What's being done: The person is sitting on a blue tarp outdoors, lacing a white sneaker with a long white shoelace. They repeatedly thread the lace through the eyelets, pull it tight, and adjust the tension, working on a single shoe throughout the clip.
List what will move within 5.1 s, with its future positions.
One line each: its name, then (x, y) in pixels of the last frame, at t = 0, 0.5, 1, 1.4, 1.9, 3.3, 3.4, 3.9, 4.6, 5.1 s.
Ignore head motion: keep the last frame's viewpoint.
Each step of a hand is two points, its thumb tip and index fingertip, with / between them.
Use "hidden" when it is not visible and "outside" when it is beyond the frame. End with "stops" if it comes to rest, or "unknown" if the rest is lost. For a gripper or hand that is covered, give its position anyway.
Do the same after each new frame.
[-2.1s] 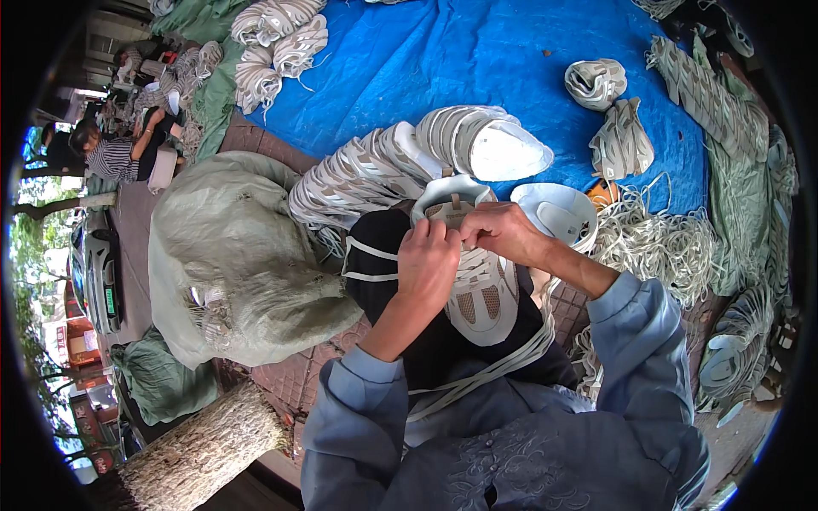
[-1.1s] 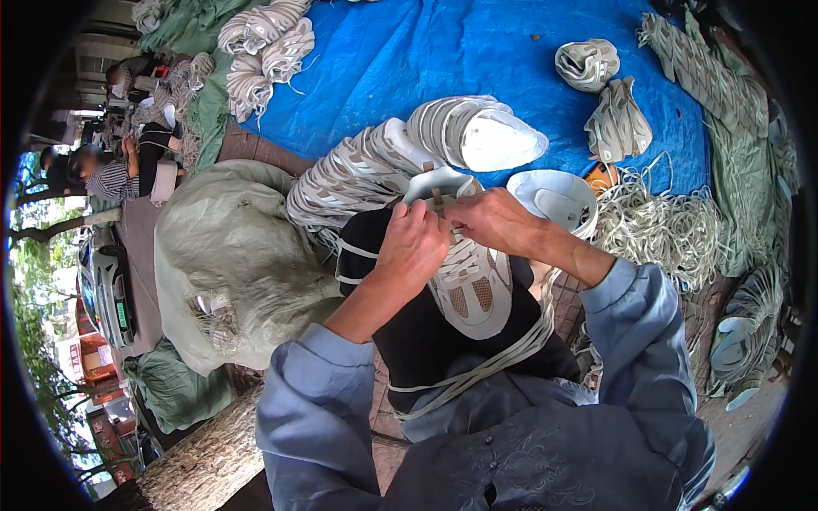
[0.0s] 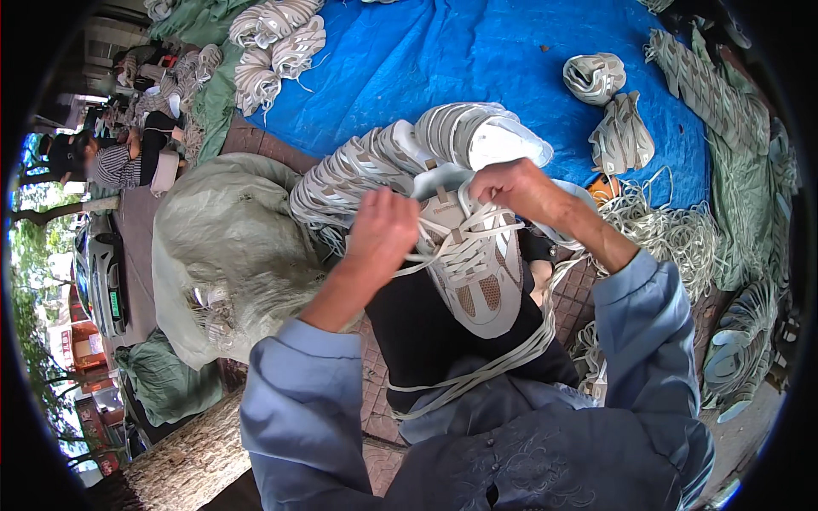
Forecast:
white and beige sneaker upper: (470, 261) (465, 255) (458, 254) (453, 255) (462, 253) (468, 266) (466, 263) (466, 266) (460, 268) (467, 258)
long white shoelace: (463, 244) (460, 240) (455, 244) (450, 245) (458, 243) (463, 263) (462, 257) (462, 261) (458, 260) (464, 249)
left hand: (392, 222)/(394, 217) (156, 274)/(154, 274) (172, 283)/(171, 284) (173, 283)/(172, 283) (206, 284)/(201, 270) (449, 263)/(448, 261) (447, 257)/(449, 260) (444, 260)/(441, 261) (445, 251)/(443, 261) (449, 226)/(452, 246)
right hand: (493, 196)/(484, 195) (589, 88)/(577, 74) (631, 57)/(624, 47) (729, 81)/(723, 68) (658, 108)/(650, 101) (455, 244)/(434, 227) (468, 236)/(446, 212) (472, 231)/(453, 222) (497, 266)/(481, 254) (560, 158)/(544, 149)

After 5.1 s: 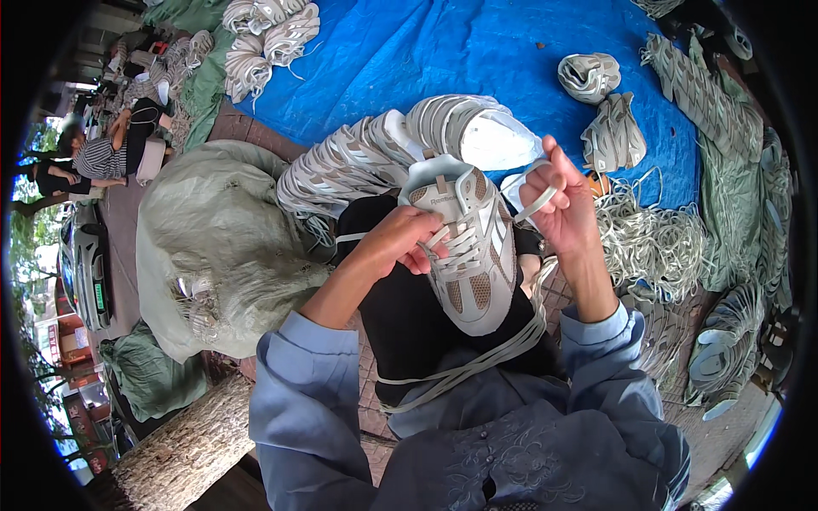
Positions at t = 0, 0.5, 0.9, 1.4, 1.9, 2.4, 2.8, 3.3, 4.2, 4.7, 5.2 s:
white and beige sneaker upper: (461, 249) (462, 246) (460, 245) (462, 244) (454, 249) (458, 246) (460, 258) (450, 272) (446, 265) (452, 264) (453, 273)
long white shoelace: (459, 240) (457, 239) (453, 235) (460, 232) (451, 237) (454, 236) (454, 253) (440, 273) (442, 259) (449, 261) (448, 274)
left hand: (442, 217)/(444, 237) (421, 231)/(427, 224) (383, 232)/(384, 228) (356, 212)/(365, 205) (168, 278)/(172, 275) (240, 234)/(243, 227) (411, 236)/(411, 232) (418, 259)/(413, 255) (420, 243)/(414, 247) (445, 228)/(449, 229) (456, 240)/(454, 238)
right hand: (559, 152)/(544, 142) (562, 161)/(555, 157) (599, 155)/(601, 153) (642, 139)/(636, 136) (722, 124)/(717, 122) (598, 119)/(588, 106) (446, 239)/(444, 238) (429, 264)/(430, 259) (475, 244)/(477, 238) (471, 240)/(479, 239) (478, 249)/(482, 241)

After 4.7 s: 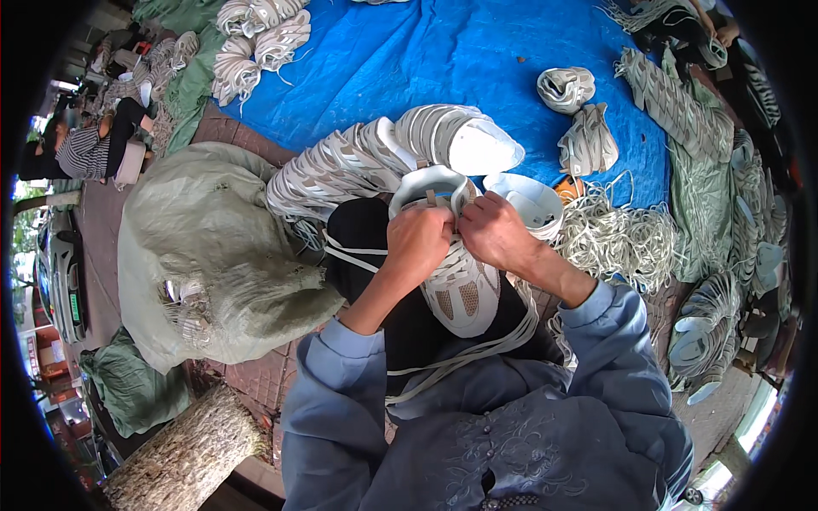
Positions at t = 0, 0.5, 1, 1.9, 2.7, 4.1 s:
white and beige sneaker upper: (451, 257) (452, 265) (434, 267) (447, 249) stops
long white shoelace: (449, 254) (447, 267) (411, 252) (442, 239) stops
left hand: (444, 224)/(447, 225) (454, 235)/(451, 234) (386, 252)/(400, 248) (416, 269)/(414, 250) (291, 231)/(293, 220) (230, 259)/(229, 252)
right hand: (467, 235)/(474, 234) (476, 242)/(479, 234) (427, 272)/(413, 256) (582, 68)/(573, 73) (616, 53)/(613, 61) (474, 221)/(474, 216)

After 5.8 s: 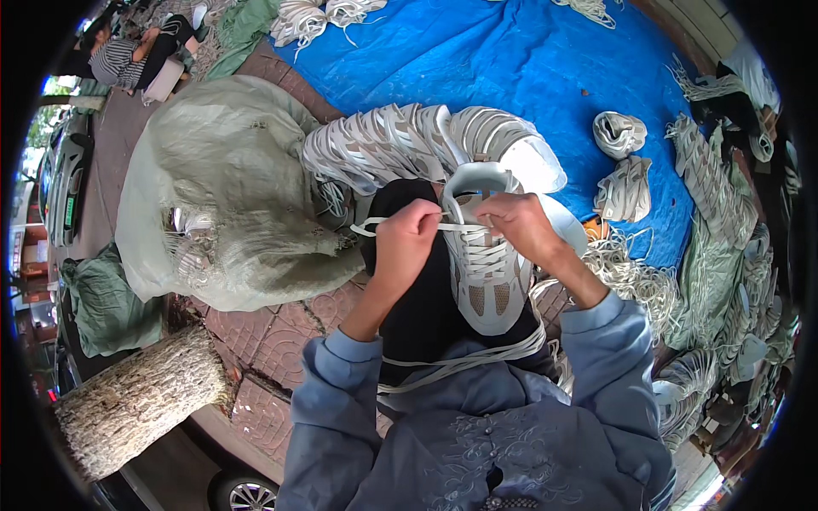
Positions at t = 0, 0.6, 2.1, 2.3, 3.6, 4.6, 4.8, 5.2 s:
white and beige sneaker upper: (487, 253) (486, 254) (491, 257) (489, 258) (487, 259) (504, 253) (492, 253) (489, 252)
long white shoelace: (483, 245) (480, 252) (485, 251) (485, 254) (481, 256) (500, 239) (489, 240) (485, 239)
left hand: (431, 214)/(432, 207) (445, 236)/(444, 232) (485, 208)/(482, 211) (488, 214)/(487, 216) (493, 223)/(492, 227) (366, 184)/(374, 174) (251, 171)/(256, 163) (249, 183)/(250, 175)
right hand: (494, 221)/(486, 218) (474, 240)/(468, 234) (509, 235)/(520, 234) (510, 233)/(521, 233) (510, 231)/(512, 227) (580, 192)/(570, 196) (624, 167)/(615, 169) (682, 168)/(673, 162)

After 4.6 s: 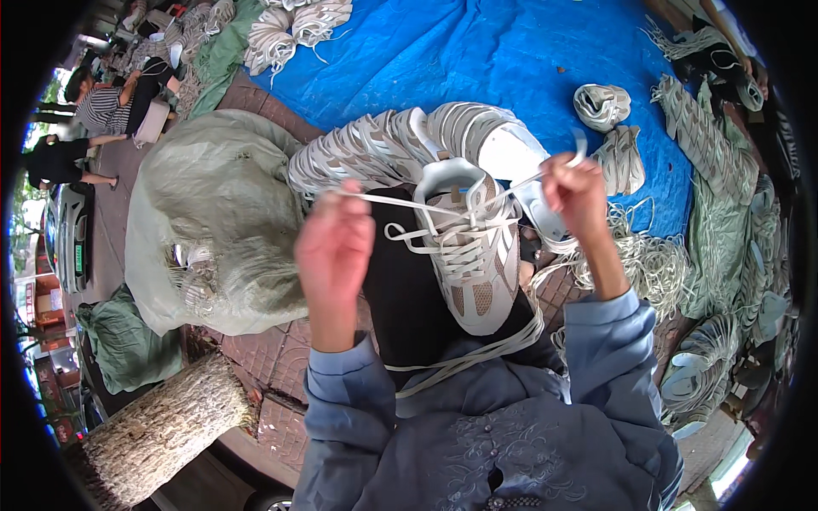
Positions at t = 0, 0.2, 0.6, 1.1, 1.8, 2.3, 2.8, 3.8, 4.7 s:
long white shoelace: (463, 235) (459, 237) (459, 236) (462, 234) (460, 249) (465, 246) (463, 240) (461, 251) (460, 250)
left hand: (321, 203)/(326, 193) (230, 206)/(234, 197) (235, 215)/(236, 208) (247, 205)/(250, 191) (414, 223)/(413, 221) (435, 235)/(434, 221) (426, 222)/(420, 225) (457, 210)/(458, 210) (464, 216)/(465, 222)
right hand: (547, 172)/(538, 178) (596, 136)/(588, 140) (663, 126)/(652, 122) (576, 152)/(569, 144) (453, 243)/(452, 235) (473, 227)/(466, 214) (503, 217)/(497, 204) (490, 220)/(498, 217) (492, 221)/(497, 219)

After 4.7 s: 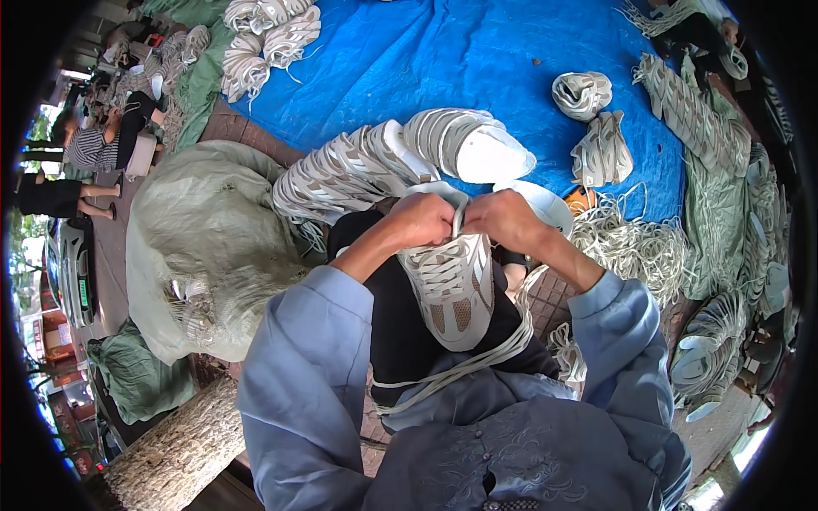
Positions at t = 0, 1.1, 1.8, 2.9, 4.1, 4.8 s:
unlaced white and beige sneaker upper: (541, 206) (541, 206) (535, 214) (586, 157) (411, 195) (331, 220)
left hand: (442, 230)/(444, 235) (295, 94)/(299, 93) (429, 224)/(423, 207) (457, 224)/(443, 215) (370, 232)/(361, 223) (300, 212)/(295, 204)
right hand: (471, 232)/(476, 229) (491, 221)/(487, 217) (529, 243)/(530, 244) (644, 176)/(638, 159) (412, 151)/(398, 125) (384, 239)/(370, 209)

